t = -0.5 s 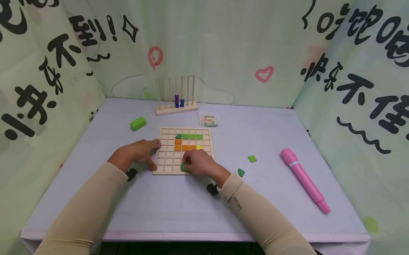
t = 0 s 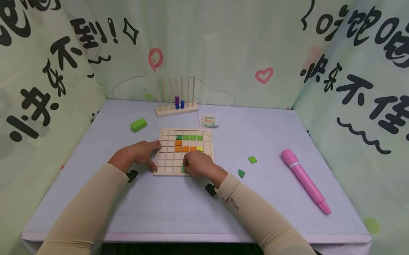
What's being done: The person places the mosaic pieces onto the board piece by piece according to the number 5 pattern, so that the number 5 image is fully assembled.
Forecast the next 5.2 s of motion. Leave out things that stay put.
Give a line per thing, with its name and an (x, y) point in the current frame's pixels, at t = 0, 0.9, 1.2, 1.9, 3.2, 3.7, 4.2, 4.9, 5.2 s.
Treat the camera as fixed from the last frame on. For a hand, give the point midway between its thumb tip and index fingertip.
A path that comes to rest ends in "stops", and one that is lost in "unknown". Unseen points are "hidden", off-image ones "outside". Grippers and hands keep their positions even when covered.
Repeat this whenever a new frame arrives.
dark green quarter-circle tile: (242, 174) hidden hidden (240, 171) (188, 166) (176, 168) stops
right hand: (191, 167) (226, 164) (242, 167) (245, 171) (196, 165) (183, 167) (183, 168) (199, 165) (219, 164)

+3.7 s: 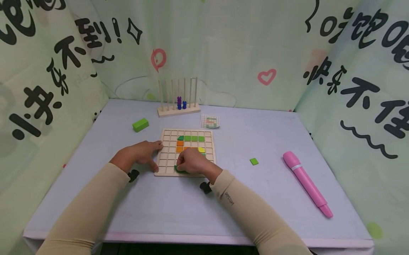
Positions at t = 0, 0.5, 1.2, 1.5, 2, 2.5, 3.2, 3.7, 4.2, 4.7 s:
lime green square tile: (254, 161) (254, 161) (254, 161) (254, 161) (254, 161) (254, 160) (236, 158) (213, 160) (188, 160) (178, 162)
right hand: (185, 167) (184, 168) (200, 166) (220, 165) (251, 159) (260, 161) (244, 156) (220, 158) (195, 158) (186, 160)

